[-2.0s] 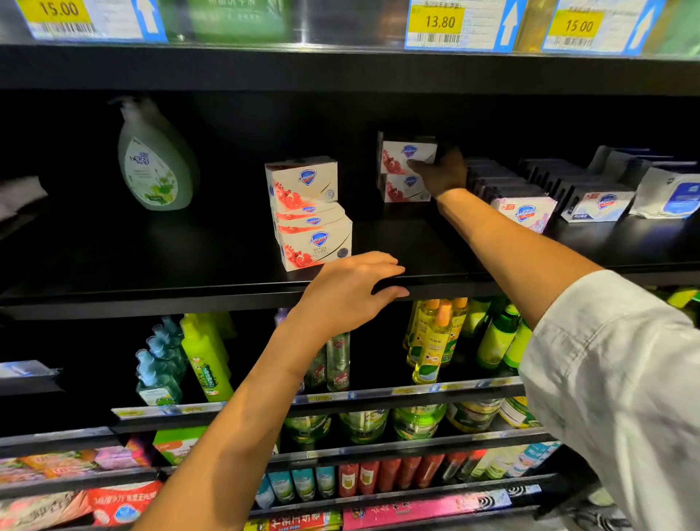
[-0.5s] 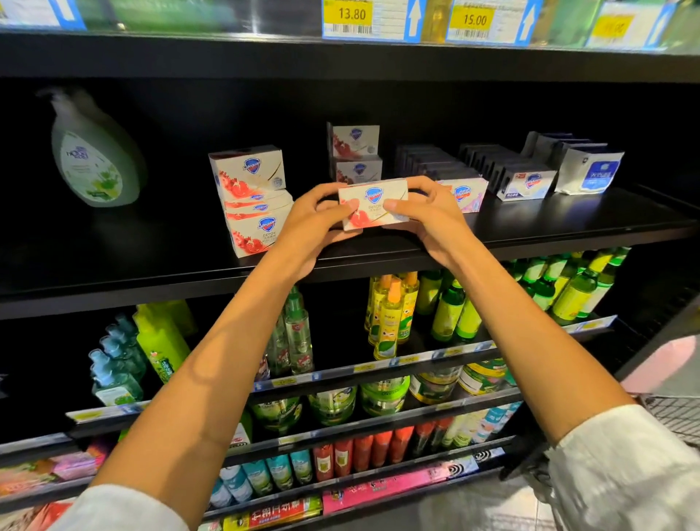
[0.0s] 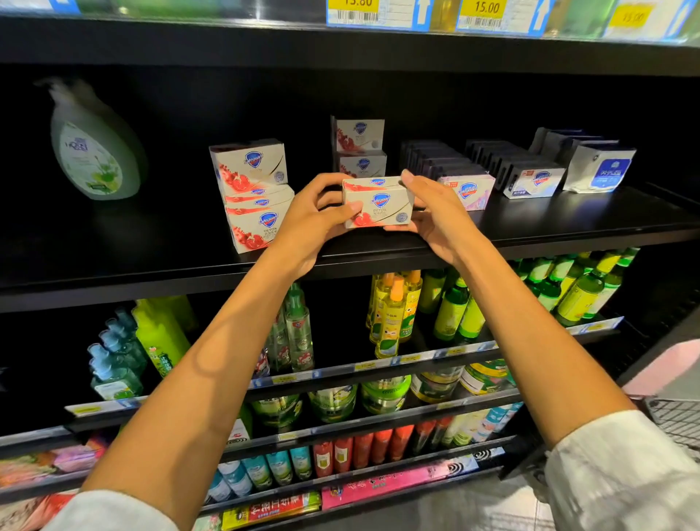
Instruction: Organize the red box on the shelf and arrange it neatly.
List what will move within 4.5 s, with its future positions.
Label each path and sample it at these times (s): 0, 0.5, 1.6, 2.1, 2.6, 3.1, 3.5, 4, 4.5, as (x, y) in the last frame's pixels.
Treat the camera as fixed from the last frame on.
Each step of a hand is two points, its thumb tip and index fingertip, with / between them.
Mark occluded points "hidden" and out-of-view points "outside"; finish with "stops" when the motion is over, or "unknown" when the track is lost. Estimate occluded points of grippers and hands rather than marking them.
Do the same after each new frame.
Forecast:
left hand: (357, 209)/(352, 186) (357, 202)/(356, 195) (355, 214)/(348, 185) (354, 208)/(346, 181) (350, 194)/(352, 190) (352, 205)/(351, 186) (349, 190)/(351, 186) (352, 211)/(347, 184) (360, 215)/(348, 185)
right hand: (400, 176)/(390, 188) (395, 197)/(392, 188) (393, 203)/(396, 172) (393, 203)/(395, 179) (390, 209)/(395, 179) (395, 187)/(386, 185) (394, 200)/(395, 183) (397, 192)/(396, 172) (390, 209)/(394, 181)

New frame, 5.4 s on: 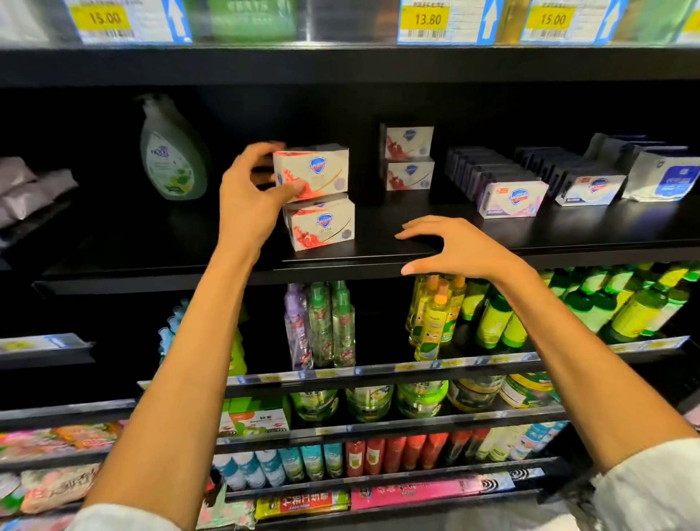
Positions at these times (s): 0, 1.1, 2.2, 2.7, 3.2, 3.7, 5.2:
white and red soap box: (409, 175) (409, 175) (398, 178) (416, 188) (432, 200) (427, 208) (425, 211)
left hand: (302, 187)/(284, 151) (352, 231)/(347, 214) (402, 265)/(404, 242) (401, 260)/(403, 244) (408, 217)/(392, 189) (404, 197)/(404, 197) (408, 213)/(401, 190)
right hand: (405, 270)/(396, 237) (415, 215)/(411, 209) (405, 181)/(420, 169) (427, 185)/(440, 177) (447, 199)/(450, 186) (440, 207)/(443, 190) (449, 192)/(436, 194)

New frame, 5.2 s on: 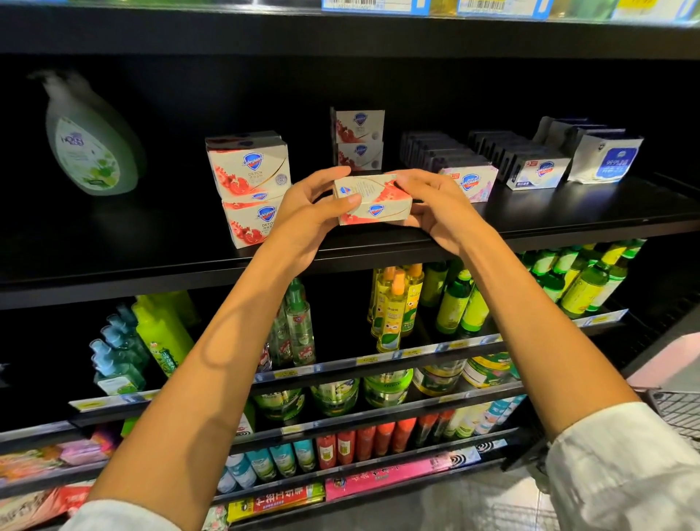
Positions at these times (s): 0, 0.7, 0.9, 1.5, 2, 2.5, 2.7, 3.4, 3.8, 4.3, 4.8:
white and red soap box: (373, 199) (373, 196) (373, 197) (374, 191) (370, 196) (371, 194) (371, 200) (319, 183) (259, 168) (255, 176) (255, 178)
left hand: (356, 202)/(348, 177) (354, 210)/(345, 186) (354, 213)/(345, 183) (360, 191)/(357, 185) (354, 213)/(349, 180) (360, 202)/(344, 172) (360, 209)/(346, 181) (307, 190)/(290, 155) (249, 183)/(225, 139) (243, 187)/(210, 153) (320, 243)/(311, 220)
right hand: (398, 179)/(386, 181) (398, 187)/(393, 174) (406, 164)/(390, 174) (397, 187)/(391, 184) (398, 181)/(389, 177) (396, 197)/(395, 173) (391, 203)/(390, 180) (367, 231)/(358, 208) (364, 257)/(351, 227) (365, 256)/(352, 228) (368, 202)/(362, 197)

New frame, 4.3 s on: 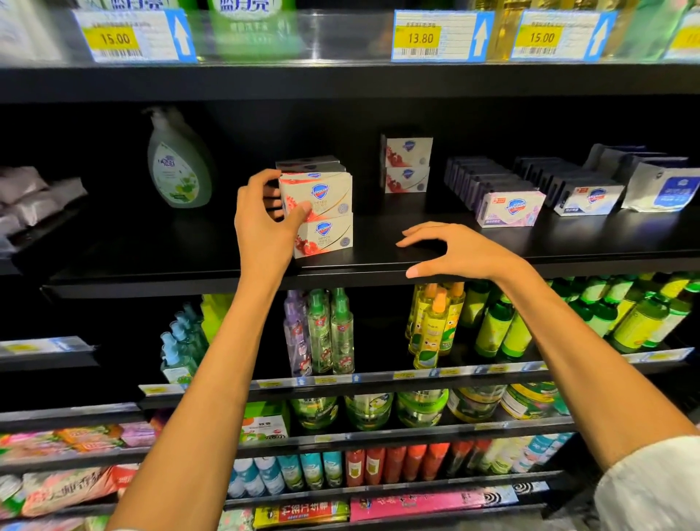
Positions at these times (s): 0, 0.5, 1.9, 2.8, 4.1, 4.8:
white and red soap box: (408, 152) (408, 152) (408, 154) (432, 208) stops
left hand: (307, 205)/(282, 176) (372, 258)/(364, 237) (412, 276)/(407, 244) (419, 200)/(415, 200) (409, 205)/(408, 201) (414, 215)/(406, 199)
right hand: (410, 273)/(398, 246) (414, 222)/(409, 218) (412, 158)/(430, 148) (440, 211)/(446, 196) (458, 188)/(447, 194) (449, 211)/(448, 195)

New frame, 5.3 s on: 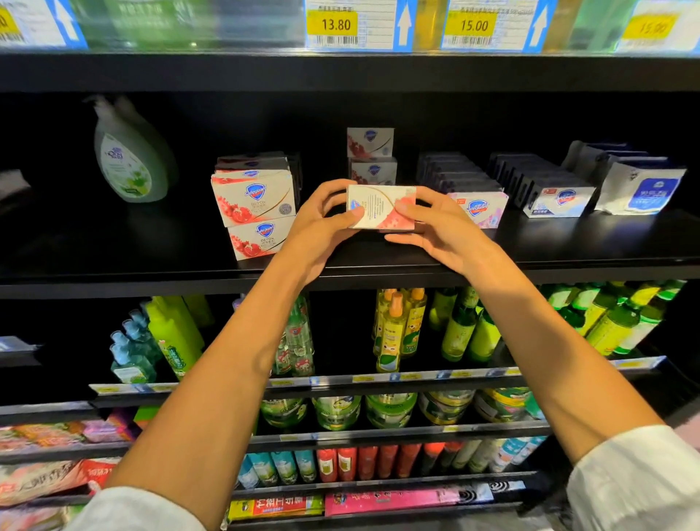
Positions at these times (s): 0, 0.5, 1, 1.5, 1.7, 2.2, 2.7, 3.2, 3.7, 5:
white and red soap box: (382, 207) (385, 214) (384, 211) (390, 218) (387, 217) (391, 216) (388, 214) (329, 208) (319, 203) (319, 203)
left hand: (362, 217)/(356, 191) (358, 204)/(362, 205) (361, 210)/(361, 198) (362, 212)/(359, 199) (362, 218)/(357, 196) (366, 224)/(358, 199) (358, 225)/(334, 193) (366, 273)/(355, 253) (372, 278)/(362, 243) (379, 278)/(372, 242)
right hand: (397, 206)/(391, 197) (398, 220)/(395, 198) (407, 201)/(394, 201) (401, 220)/(396, 195) (402, 210)/(400, 190) (401, 219)/(403, 191) (397, 220)/(401, 196) (347, 215)/(349, 191) (371, 172)/(380, 164) (389, 177)/(402, 169)

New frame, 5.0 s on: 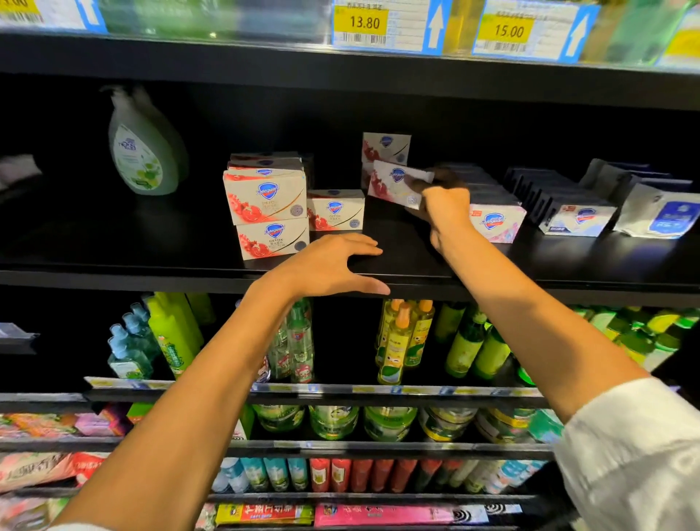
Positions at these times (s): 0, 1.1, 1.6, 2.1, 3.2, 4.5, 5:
white and red soap box: (399, 184) (402, 221) (401, 218) (400, 215) (398, 219) stops
left hand: (388, 287)/(382, 249) (379, 220)/(378, 211) (377, 216)/(376, 206) (376, 221)/(377, 208) (372, 226)/(368, 195) (369, 207)/(372, 203) (373, 222)/(375, 207)
right hand: (403, 184)/(417, 177) (415, 212)/(413, 209) (424, 204)/(416, 207) (422, 201)/(411, 204) (416, 220)/(414, 204) (418, 217)/(412, 210) (425, 206)/(413, 202)

